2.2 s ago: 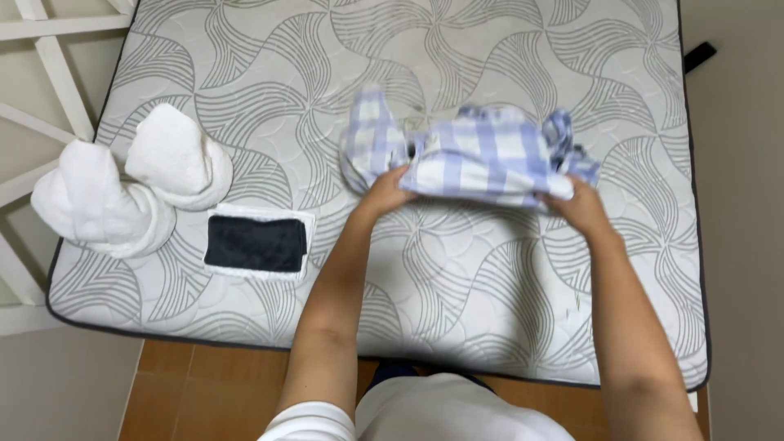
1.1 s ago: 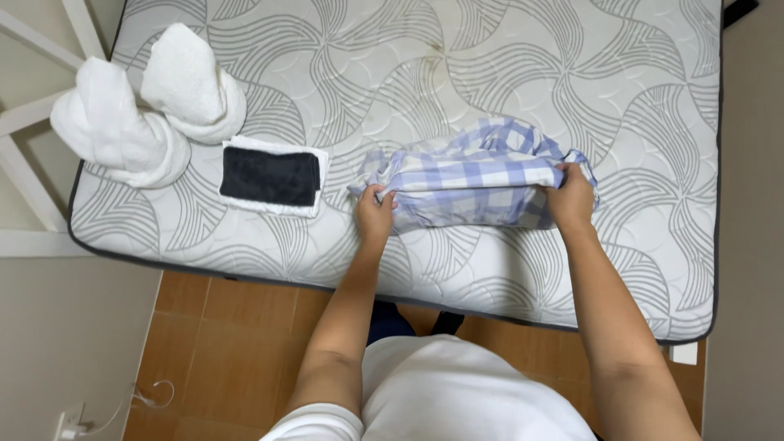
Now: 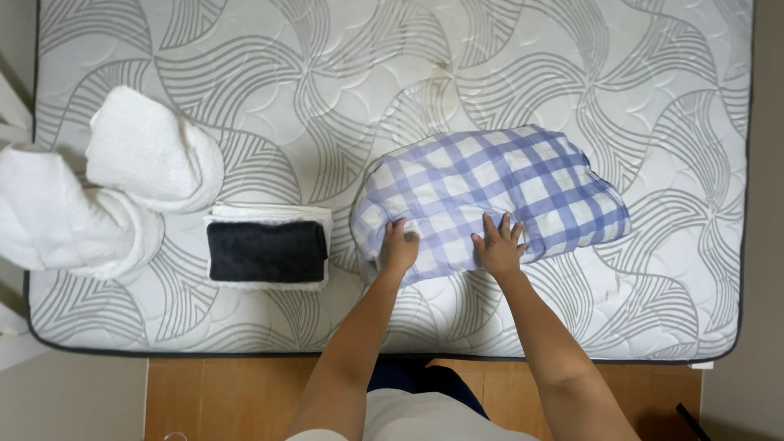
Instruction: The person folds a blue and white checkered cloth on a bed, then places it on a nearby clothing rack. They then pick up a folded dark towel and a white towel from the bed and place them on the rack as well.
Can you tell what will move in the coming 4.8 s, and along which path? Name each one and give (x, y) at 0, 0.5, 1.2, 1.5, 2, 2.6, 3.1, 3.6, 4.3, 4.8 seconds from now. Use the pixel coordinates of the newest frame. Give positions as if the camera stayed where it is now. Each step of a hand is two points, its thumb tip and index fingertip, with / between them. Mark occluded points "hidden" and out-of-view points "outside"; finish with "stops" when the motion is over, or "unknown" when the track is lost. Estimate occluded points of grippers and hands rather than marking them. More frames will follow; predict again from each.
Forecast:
blue and white checkered cloth: (488, 198) (513, 191) (499, 172) (482, 179) (483, 171) (481, 179) (539, 185) (658, 161) (575, 171) (556, 162)
left hand: (413, 236)/(403, 217) (513, 234)/(519, 212) (539, 147)/(531, 126) (508, 143)/(498, 123) (462, 177)/(438, 158) (415, 232)/(374, 217) (469, 208)/(472, 206) (640, 201)/(657, 186) (566, 216)/(558, 207) (540, 225)/(560, 182)
right hand: (471, 237)/(485, 214) (531, 198)/(531, 178) (550, 157)/(548, 138) (534, 145)/(537, 123) (516, 176)/(518, 152) (481, 215)/(489, 193) (499, 213)/(496, 208) (654, 183)/(629, 161) (584, 252)/(583, 223) (567, 198)/(584, 196)

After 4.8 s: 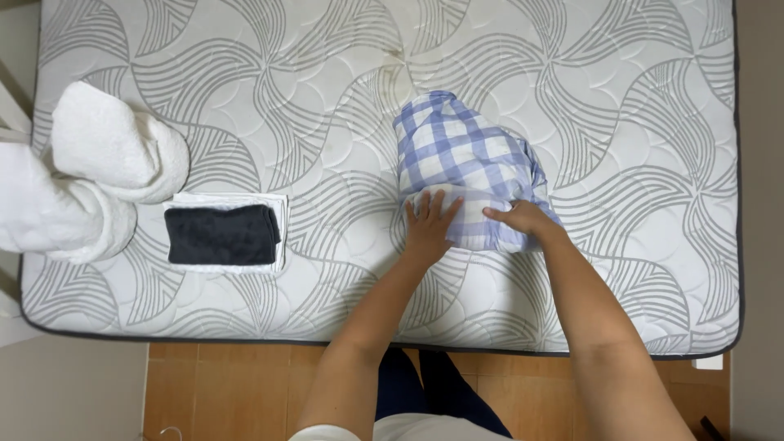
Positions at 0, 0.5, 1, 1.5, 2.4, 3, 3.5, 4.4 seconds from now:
blue and white checkered cloth: (468, 178) (466, 172) (464, 137) (476, 132) (470, 201) (404, 278) outside outside
left hand: (452, 242)/(460, 199) (456, 196)/(452, 186) (462, 176)/(467, 151) (476, 142)/(476, 108) (440, 210)/(405, 180) (389, 266)/(390, 239) outside/(228, 429) outside
right hand: (486, 213)/(511, 209) (468, 228)/(477, 183) (481, 149)/(494, 149) (483, 182)/(518, 183) (478, 218)/(514, 208) (412, 258)/(405, 228) (274, 412)/(256, 422) outside

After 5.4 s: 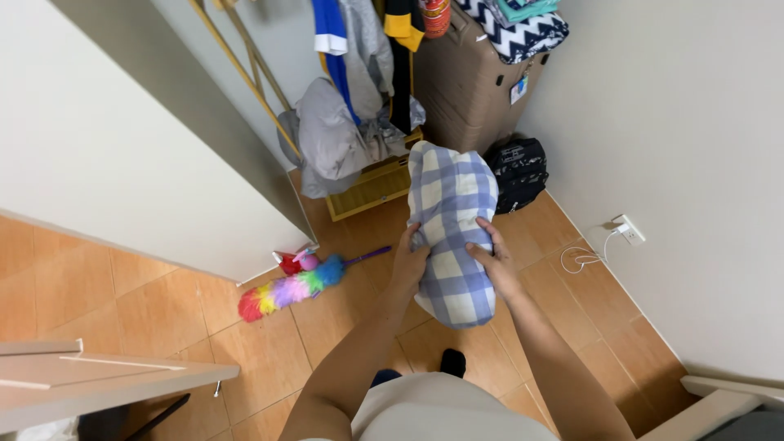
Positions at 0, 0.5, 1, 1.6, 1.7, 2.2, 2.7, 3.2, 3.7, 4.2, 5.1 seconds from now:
blue and white checkered cloth: (453, 233) (441, 206) (394, 176) (363, 114) (364, 101) (378, 102) (387, 110) stops
left hand: (427, 248)/(419, 222) (413, 216)/(409, 193) (364, 186)/(363, 168) (336, 137)/(328, 118) (337, 126)/(331, 107) (371, 143)/(377, 129) (400, 159)/(410, 150) (447, 248)/(461, 248) (434, 327)/(448, 335) (381, 399)/(391, 411) (336, 431)/(349, 440)
right hand: (468, 245)/(476, 219) (454, 215)/(463, 191) (391, 177)/(408, 162) (358, 142)/(388, 110) (363, 133)/(389, 101) (378, 145)/(388, 125) (401, 176)/(404, 171) (436, 246)/(441, 244) (432, 304)/(439, 302) (396, 371)/(405, 365) (350, 429)/outside

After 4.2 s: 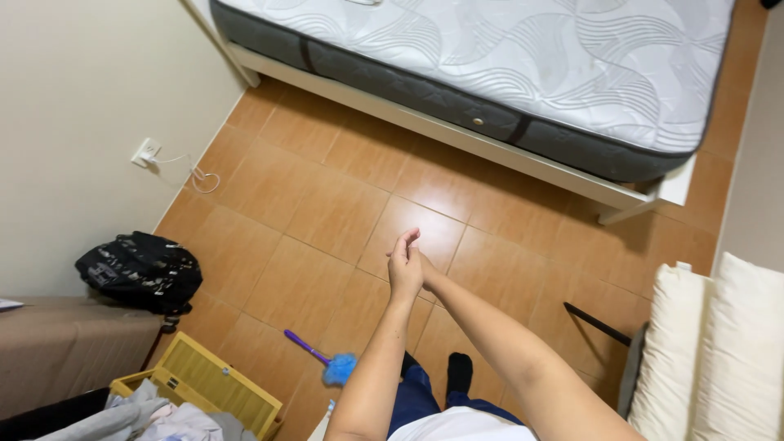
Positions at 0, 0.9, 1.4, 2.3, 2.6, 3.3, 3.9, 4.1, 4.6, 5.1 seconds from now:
left hand: (413, 243)/(415, 230) (458, 256)/(455, 242) (462, 257)/(461, 243) (491, 149)/(483, 134) (457, 106)/(450, 92) (391, 23)/(389, 16) outside outside outside outside
right hand: (396, 256)/(389, 254) (456, 253)/(456, 238) (458, 248)/(458, 237) (505, 143)/(503, 130) (474, 104)/(471, 92) (408, 35)/(409, 29) outside outside outside/(417, 4) outside/(414, 8)

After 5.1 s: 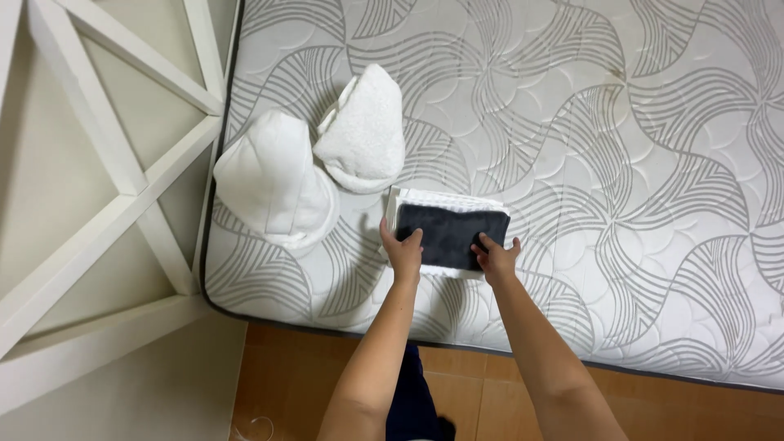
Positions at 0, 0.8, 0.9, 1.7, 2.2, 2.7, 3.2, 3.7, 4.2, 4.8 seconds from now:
stack of folded dark and white towels: (451, 235) (456, 233) (456, 240) (444, 298) outside outside outside outside outside outside
left hand: (419, 231)/(385, 218) (422, 221)/(388, 206) (421, 225)/(386, 208) (394, 322)/(384, 328) outside outside outside outside outside outside
right hand: (482, 237)/(517, 239) (488, 235)/(492, 239) (490, 238)/(490, 247) (472, 261)/(474, 272) (383, 398)/(388, 399) outside outside outside outside outside

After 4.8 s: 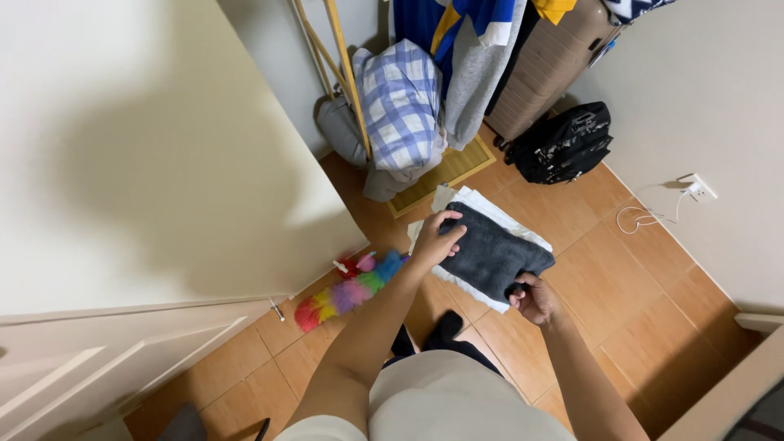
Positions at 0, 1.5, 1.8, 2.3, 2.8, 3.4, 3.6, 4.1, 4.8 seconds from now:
stack of folded dark and white towels: (491, 251) (542, 163) (562, 158) (649, 135) (738, 85) (741, 18) outside outside outside
left hand: (464, 227)/(460, 217) (527, 127)/(526, 118) (551, 121)/(551, 113) (643, 95)/(641, 85) (732, 53)/(727, 41) outside outside outside outside
right hand: (517, 275)/(521, 276) (554, 194)/(547, 193) (592, 183)/(567, 185) (684, 160)/(656, 165) (775, 107)/(744, 112) (775, 44)/(744, 52) (780, 26)/(750, 36) outside outside

